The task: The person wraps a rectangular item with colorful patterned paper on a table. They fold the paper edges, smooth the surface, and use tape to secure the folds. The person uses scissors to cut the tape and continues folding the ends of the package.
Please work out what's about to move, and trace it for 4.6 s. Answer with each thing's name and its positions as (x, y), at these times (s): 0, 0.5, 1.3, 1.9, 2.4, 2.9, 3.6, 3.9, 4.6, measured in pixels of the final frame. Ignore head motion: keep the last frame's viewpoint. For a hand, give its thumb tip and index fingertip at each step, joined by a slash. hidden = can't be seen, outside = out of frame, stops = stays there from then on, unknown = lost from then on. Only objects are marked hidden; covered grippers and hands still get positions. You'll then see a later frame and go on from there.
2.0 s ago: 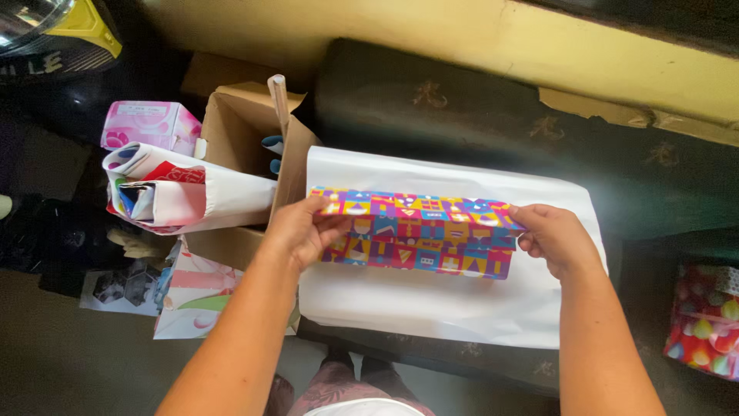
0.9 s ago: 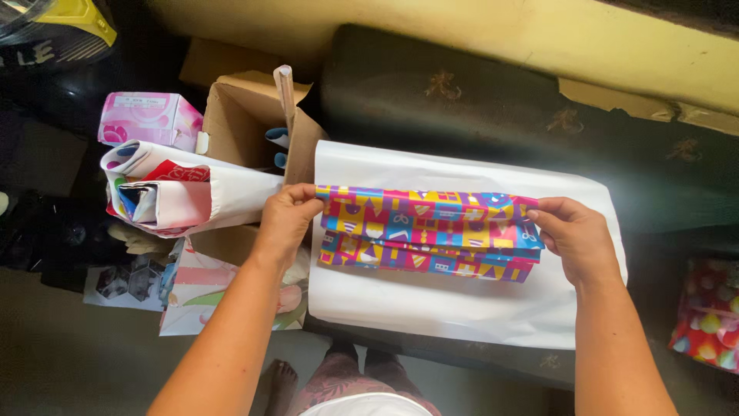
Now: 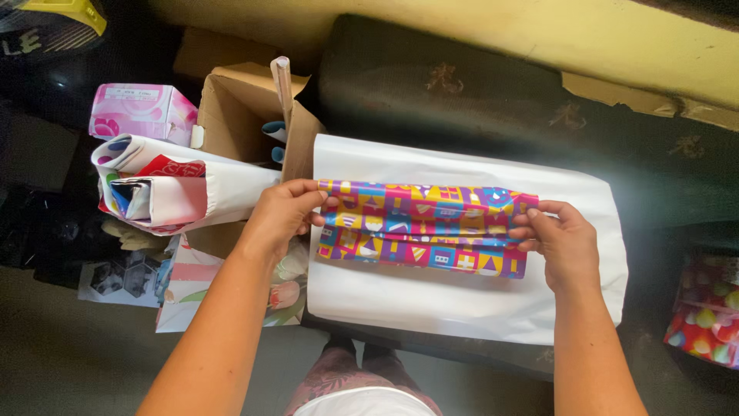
left hand: (322, 194)/(327, 192) (330, 197)/(330, 209) (328, 202)/(329, 202) (333, 223)/(327, 222) (429, 239)/(439, 212) (417, 242)/(428, 223) (405, 247)/(405, 232) (331, 221)/(312, 211) (334, 222)/(329, 212)
right hand: (533, 212)/(533, 207) (527, 222)/(529, 216) (535, 209)/(532, 211) (522, 229)/(525, 231) (523, 230)/(527, 230) (453, 249)/(454, 227) (451, 253)/(446, 233) (456, 257)/(442, 237) (456, 256)/(439, 234)

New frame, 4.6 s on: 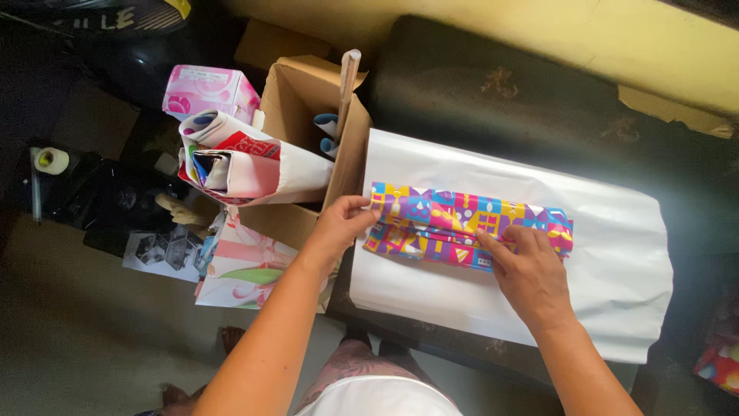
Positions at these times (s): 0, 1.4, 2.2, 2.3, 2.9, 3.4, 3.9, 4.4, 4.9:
colorful patterned wrapping paper package: (469, 229) (458, 230) (457, 227) (458, 226) (455, 229) (454, 229) (465, 234) stops
left hand: (376, 214)/(370, 205) (473, 258)/(474, 212) (477, 260)/(488, 214) (480, 261)/(490, 214) (479, 262)/(485, 218) (488, 282)/(492, 228) (453, 254)/(440, 208) (383, 207)/(358, 173) (457, 248)/(460, 211)
right hand: (494, 257)/(480, 234) (560, 235)/(561, 241) (558, 241)/(561, 227) (556, 240)/(560, 230) (567, 227)/(559, 227) (548, 218)/(545, 225) (485, 260)/(480, 226) (479, 264)/(457, 226) (473, 261)/(459, 233)

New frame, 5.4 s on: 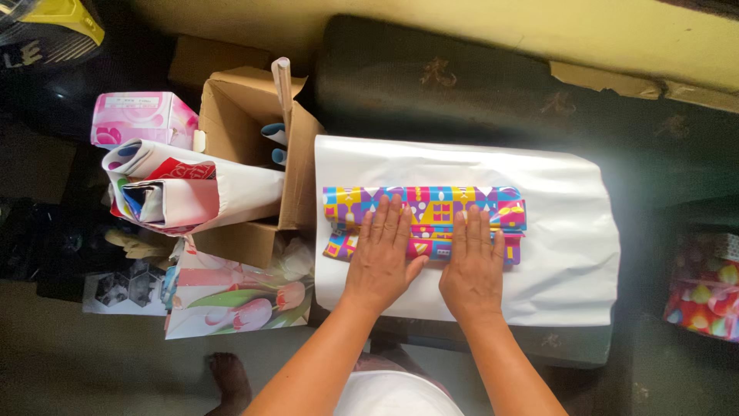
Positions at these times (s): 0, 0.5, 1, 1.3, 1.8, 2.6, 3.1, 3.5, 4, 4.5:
left hand: (425, 259)/(406, 208) (421, 259)/(391, 202) (419, 258)/(391, 205) (435, 250)/(421, 201) (449, 262)/(444, 208) (442, 239)/(445, 208) (442, 224)/(448, 208) (439, 221)/(446, 209) (433, 240)/(447, 220) (432, 240)/(445, 215)
right hand: (455, 257)/(462, 214) (460, 258)/(475, 214) (463, 258)/(477, 216) (461, 263)/(481, 216) (465, 258)/(476, 209) (472, 233)/(471, 215) (473, 225)/(470, 211) (473, 225)/(468, 205) (473, 240)/(467, 223) (469, 238)/(466, 225)

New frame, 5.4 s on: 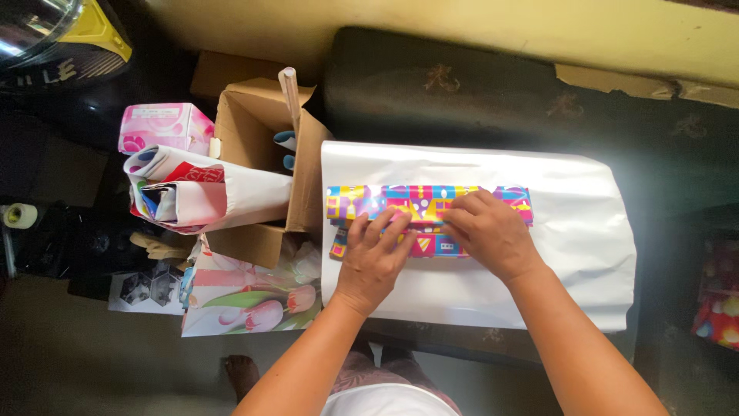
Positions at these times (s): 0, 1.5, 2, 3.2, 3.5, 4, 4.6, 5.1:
left hand: (402, 250)/(410, 233) (416, 257)/(413, 232) (440, 225)/(433, 205) (438, 237)/(433, 231) (448, 258)/(432, 243) (434, 276)/(425, 246) (426, 273)/(425, 243) (419, 268)/(416, 245)
right hand: (447, 229)/(450, 217) (443, 201)/(446, 197) (448, 161)/(447, 159) (451, 195)/(451, 190) (454, 235)/(444, 222) (447, 238)/(444, 233) (449, 239)/(446, 234) (487, 234)/(485, 227)

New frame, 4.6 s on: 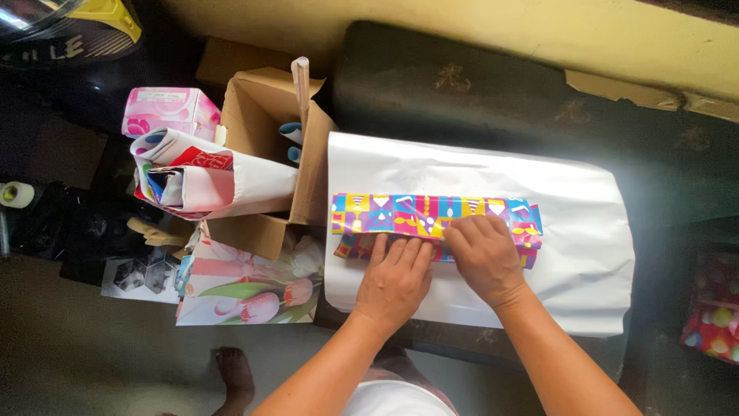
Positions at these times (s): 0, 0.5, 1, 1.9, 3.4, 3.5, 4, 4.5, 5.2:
left hand: (427, 272)/(428, 243) (420, 267)/(420, 244) (373, 225)/(347, 219) (349, 203)/(336, 185) (346, 213)/(325, 185) (346, 211)/(326, 191) (341, 200)/(336, 208) (349, 209)/(323, 189) (413, 233)/(417, 233)
right hand: (453, 240)/(450, 235) (490, 237)/(489, 230) (488, 236)/(488, 228) (567, 211)/(557, 207) (535, 217)/(537, 209) (531, 217)/(532, 215) (538, 210)/(538, 213) (537, 212)/(539, 211) (467, 245)/(467, 229)

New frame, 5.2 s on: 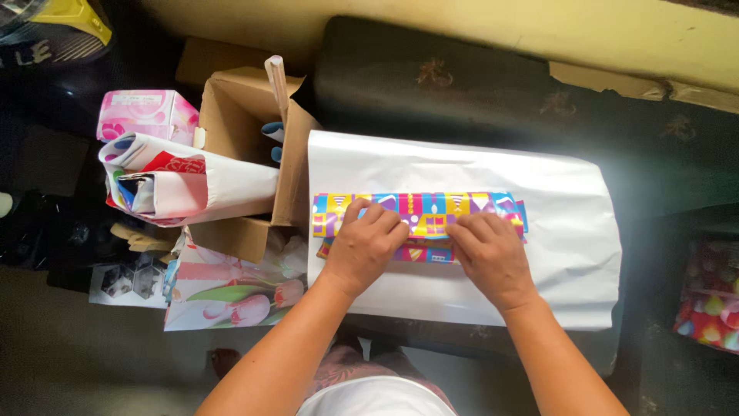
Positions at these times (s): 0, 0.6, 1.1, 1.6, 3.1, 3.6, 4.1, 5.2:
left hand: (397, 232)/(400, 232) (382, 234)/(388, 232) (381, 238)/(388, 231) (377, 232)/(383, 231) (403, 236)/(399, 234) (407, 226)/(397, 220) (406, 221)/(389, 210) (383, 220)/(371, 212)
right hand: (453, 242)/(451, 226) (479, 243)/(480, 232) (453, 252)/(452, 232) (460, 232)/(460, 227) (440, 242)/(443, 225) (446, 229)/(449, 223) (455, 225)/(455, 220) (467, 222)/(473, 219)

